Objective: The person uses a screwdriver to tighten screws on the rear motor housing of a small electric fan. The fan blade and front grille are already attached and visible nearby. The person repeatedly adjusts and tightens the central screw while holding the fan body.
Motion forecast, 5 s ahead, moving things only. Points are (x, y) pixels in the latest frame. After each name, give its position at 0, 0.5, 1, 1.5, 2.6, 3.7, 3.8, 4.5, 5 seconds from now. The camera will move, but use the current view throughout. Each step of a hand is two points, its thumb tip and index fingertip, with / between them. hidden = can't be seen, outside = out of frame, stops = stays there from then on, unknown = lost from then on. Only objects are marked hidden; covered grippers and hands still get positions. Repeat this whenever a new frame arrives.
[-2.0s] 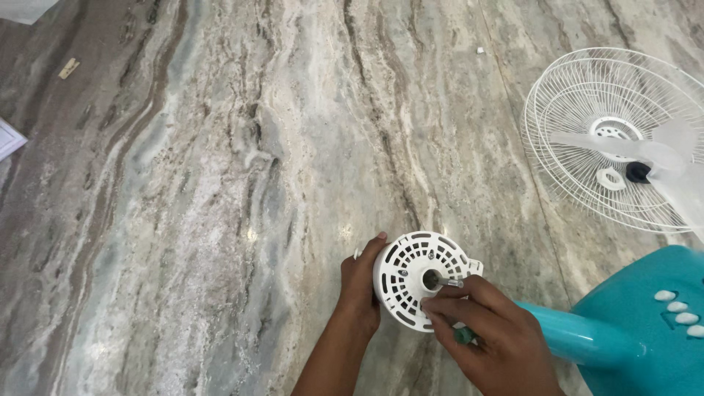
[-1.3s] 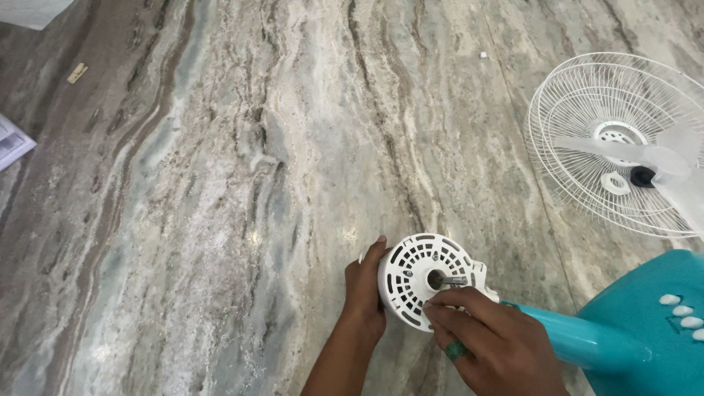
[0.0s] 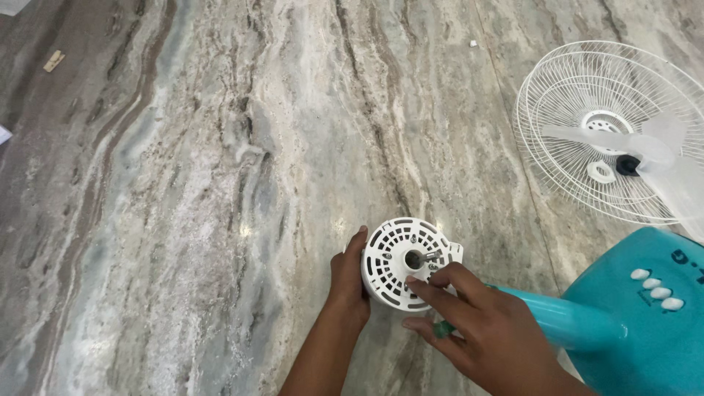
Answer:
green-handled screwdriver: (444, 328) (440, 325) (431, 323) (454, 311) (467, 256) (457, 259) (456, 256) (448, 249) (458, 241)
left hand: (363, 230)/(380, 244) (362, 234)/(378, 242) (361, 225)/(368, 227) (413, 287)/(369, 204) (421, 308)/(366, 199) (406, 306)/(371, 203) (407, 307)/(372, 202) (406, 310)/(374, 198) (409, 309)/(376, 196)
right hand: (415, 331)/(408, 283) (416, 321)/(410, 274) (411, 319)/(410, 283) (427, 312)/(422, 283) (434, 259)/(431, 255) (427, 273)/(421, 264) (423, 269)/(422, 263) (421, 270)/(438, 263) (426, 263)/(436, 262)

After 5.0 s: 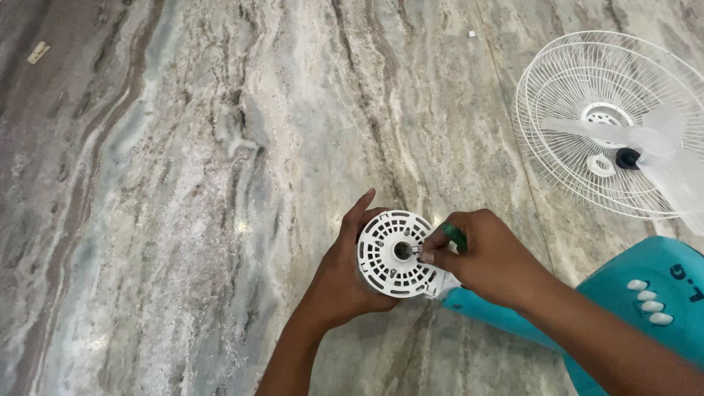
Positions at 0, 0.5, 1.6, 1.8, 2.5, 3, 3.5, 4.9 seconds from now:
green-handled screwdriver: (453, 235) (448, 237) (443, 284) (421, 296) (417, 288) (391, 287) (398, 282) (432, 256)
right hand: (421, 257)/(431, 256) (418, 259)/(434, 255) (413, 285)/(416, 264) (397, 294)/(402, 270) (413, 295)/(400, 273) (395, 293)/(404, 247) (402, 281)/(406, 261) (430, 273)/(424, 245)

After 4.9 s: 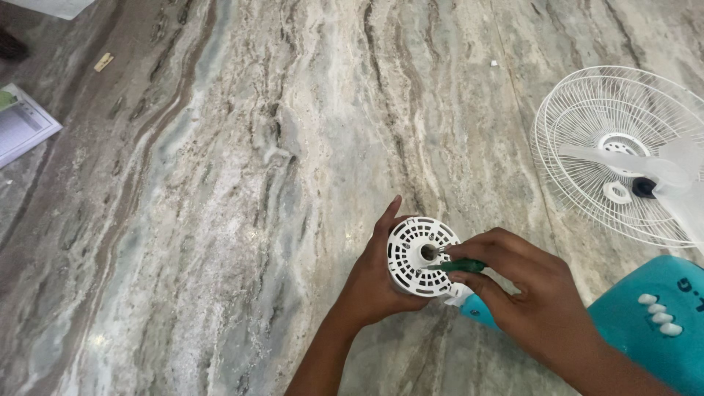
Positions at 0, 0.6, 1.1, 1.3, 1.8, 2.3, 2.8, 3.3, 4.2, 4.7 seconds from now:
green-handled screwdriver: (458, 266) (456, 268) (448, 257) (449, 257) (430, 262) (444, 252) (443, 258) (453, 267) (435, 254) hidden
right hand: (456, 283)/(451, 255) (452, 284)/(446, 254) (430, 271)/(448, 252) (433, 266)/(458, 261) (435, 264)/(420, 221) (426, 266)/(458, 251) (450, 273)/(443, 238) (436, 274)/(458, 262) (436, 274)/(450, 256) (431, 255)/(468, 259)

